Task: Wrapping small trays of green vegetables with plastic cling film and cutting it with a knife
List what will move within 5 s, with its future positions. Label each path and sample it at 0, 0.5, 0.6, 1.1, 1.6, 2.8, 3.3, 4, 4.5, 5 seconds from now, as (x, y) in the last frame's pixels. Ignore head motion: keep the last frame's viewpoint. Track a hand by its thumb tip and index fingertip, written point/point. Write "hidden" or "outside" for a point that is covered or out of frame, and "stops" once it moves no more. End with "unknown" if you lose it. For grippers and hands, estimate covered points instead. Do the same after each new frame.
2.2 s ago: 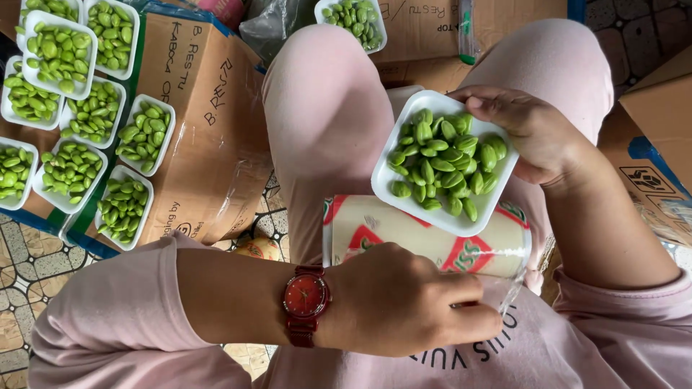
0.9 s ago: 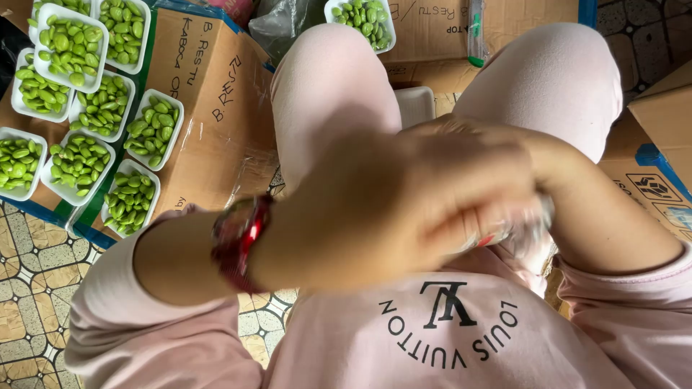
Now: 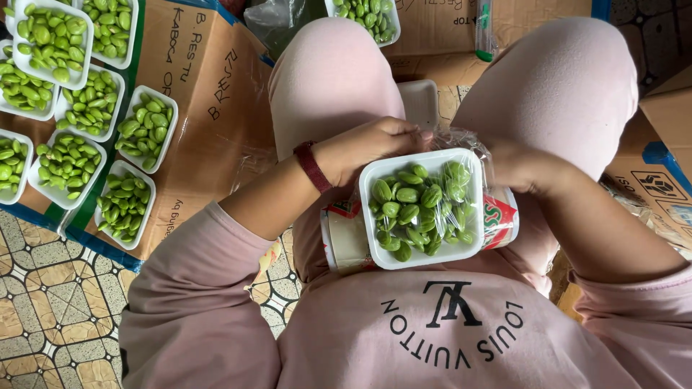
white foam tray of green beans: (423, 209) (440, 225) (441, 225) (438, 226) (440, 226) (433, 233) (436, 249) (444, 259) (445, 256) (449, 252)
left hand: (442, 141)/(438, 151) (454, 153)/(449, 169) (456, 151)/(449, 169) (451, 147)/(454, 164) (449, 144)/(434, 157) (431, 169)/(419, 177) (432, 220)/(440, 210) (401, 242)/(427, 229) (410, 240)/(426, 231) (443, 219)/(479, 188)
right hand: (429, 164)/(434, 161) (522, 141)/(500, 155) (514, 161)/(512, 150) (522, 120)/(520, 137) (487, 124)/(472, 135) (443, 169)/(437, 175) (457, 208)/(461, 208) (497, 251)/(469, 256) (519, 217)/(461, 206) (503, 210)/(463, 203)

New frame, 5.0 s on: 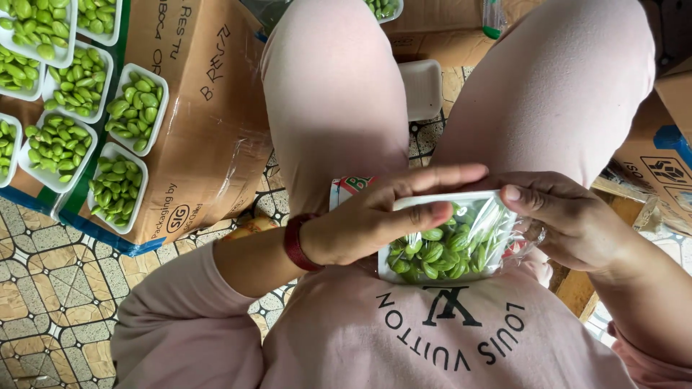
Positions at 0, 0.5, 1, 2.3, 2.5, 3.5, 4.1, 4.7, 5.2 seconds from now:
white foam tray of green beans: (447, 239) (460, 238) (460, 213) (451, 204) (449, 199) (444, 220) (420, 203) (424, 190) (455, 173)
Bliss cling film roll: (432, 207) (432, 207) (497, 96) (477, 15) stops
utility knife with green end: (492, 16) (492, 16) (492, 16) (492, 16) (492, 16) (492, 16) outside outside (627, 75)
left hand: (440, 205)/(479, 172) (427, 196)/(484, 189) (432, 154)/(478, 161) (422, 140)/(462, 146) (413, 156)/(462, 160) (422, 169)/(429, 147) (397, 159)/(407, 135) (394, 156)/(397, 125) (426, 125)/(456, 100)
right hand: (505, 196)/(463, 188) (507, 189)/(488, 171) (603, 30)/(599, 40) (501, 151)/(466, 129) (501, 148)/(464, 127) (536, 182)/(508, 189) outside outside (617, 104)/(602, 73)

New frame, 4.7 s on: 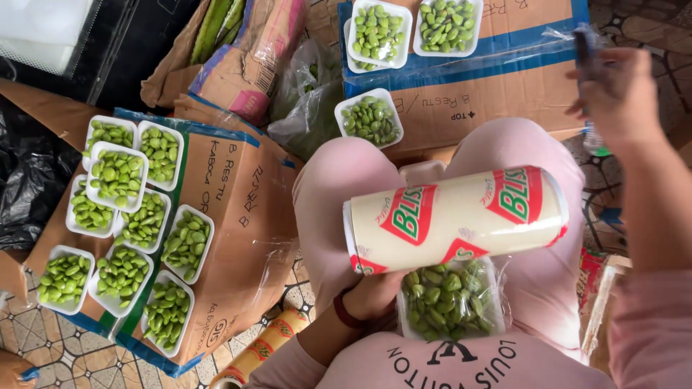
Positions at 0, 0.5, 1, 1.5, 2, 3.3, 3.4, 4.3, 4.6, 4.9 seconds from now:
white foam tray of green beans: (449, 298) (472, 315) (476, 324) (471, 329) (469, 345) (422, 375) outside (364, 88) (391, 187) (404, 207)
Bliss cling film roll: (455, 220) (455, 220) (455, 220) (455, 220) (455, 220) (451, 182) (449, 181) (381, 296) stops
utility knife with green end: (589, 89) (601, 257) (634, 300) (640, 291) (590, 304) (622, 295) (630, 296) (574, 194) (508, 154) (439, 113)
left hand: (416, 266)/(416, 236) (440, 274)/(463, 247) (444, 279)/(465, 250) (442, 284)/(465, 256) (442, 284)/(469, 256) (427, 299)/(464, 288) (403, 338)/(443, 335) (332, 64)/(351, 35) (367, 124)/(397, 89) (368, 175)/(399, 106)
right hand: (589, 86)/(608, 60) (607, 247)/(585, 223) (591, 243)/(577, 271) (654, 265)/(625, 282) (577, 290)/(571, 264) (530, 231)/(557, 244) (531, 233)/(556, 241) (492, 153)/(498, 150) (454, 105)/(468, 85) (444, 25)/(416, 76)

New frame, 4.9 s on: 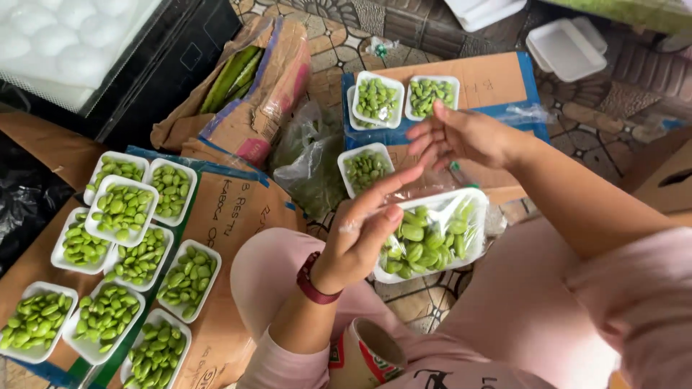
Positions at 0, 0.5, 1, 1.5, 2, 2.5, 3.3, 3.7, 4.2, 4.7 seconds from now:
white foam tray of green beans: (428, 234) (445, 154) (455, 146) (438, 136) (438, 131) (433, 138) (432, 139) (423, 139) (430, 140) (430, 140)
left hand: (400, 208)/(422, 158) (406, 127)/(418, 88) (413, 112)/(433, 94) (389, 114)/(400, 106) (399, 121)/(413, 107) (379, 120)/(403, 107) (380, 121)/(397, 113) (374, 122)/(383, 119) (375, 126)/(390, 119) (372, 130)/(390, 119)
right hand: (436, 102)/(411, 138) (472, 108)/(445, 123) (491, 95)/(475, 95) (484, 97)/(473, 93) (492, 97)/(489, 104) (502, 88)/(509, 94) (502, 87)/(509, 92) (489, 85)/(484, 108) (497, 75)/(504, 88) (497, 68)/(499, 83)

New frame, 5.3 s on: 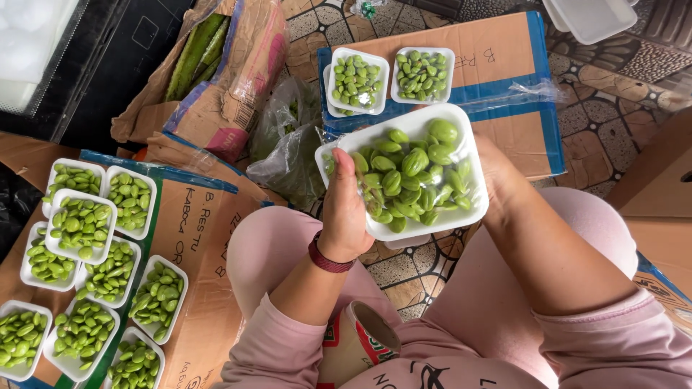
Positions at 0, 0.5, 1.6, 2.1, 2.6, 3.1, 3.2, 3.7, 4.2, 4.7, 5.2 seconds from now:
white foam tray of green beans: (412, 173) (404, 172) (374, 146) (410, 183) (402, 185) (405, 191) (404, 191) (405, 162) (419, 184) (416, 200) (411, 208)
left hand: (330, 152)/(369, 135) (404, 174)/(377, 135) (369, 162)/(366, 127) (401, 197)/(409, 155) (411, 193)/(410, 151) (424, 193)/(418, 155) (423, 195)/(415, 156) (387, 160)/(409, 144) (418, 208)/(422, 163) (419, 216)/(415, 181) (415, 218)/(419, 184)
right hand: (450, 102)/(447, 113) (436, 111)/(422, 120) (429, 133)/(414, 132) (444, 131)/(437, 121) (435, 146)/(427, 145) (403, 147)/(414, 148) (411, 144)/(419, 146) (446, 159)/(440, 152) (443, 139)/(443, 146) (436, 147)/(441, 150) (425, 154)/(425, 160)

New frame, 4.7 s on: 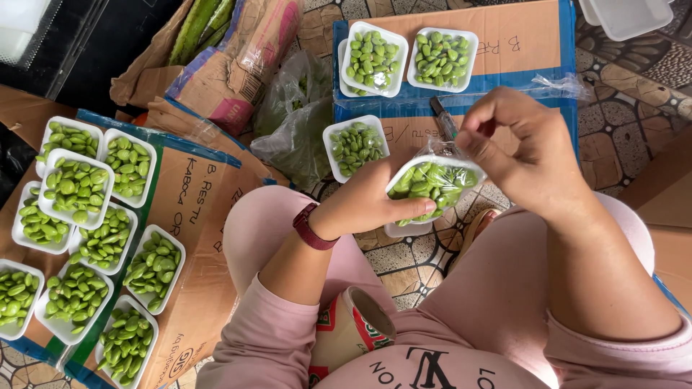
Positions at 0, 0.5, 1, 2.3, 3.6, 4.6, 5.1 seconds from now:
white foam tray of green beans: (431, 189) (425, 196) (419, 210) (427, 209) (423, 200) (436, 206) (428, 223)
left hand: (433, 206)/(432, 169) (429, 208)/(435, 172) (425, 219)/(436, 193) (430, 220)/(440, 192) (426, 206)/(434, 180) (433, 217)/(446, 175) (426, 234)/(441, 193)
right hand: (460, 134)/(465, 138) (446, 141)/(446, 148) (451, 141)/(452, 151) (468, 127)/(469, 145) (462, 149)/(462, 132) (466, 114)/(480, 125) (431, 139)/(440, 157)

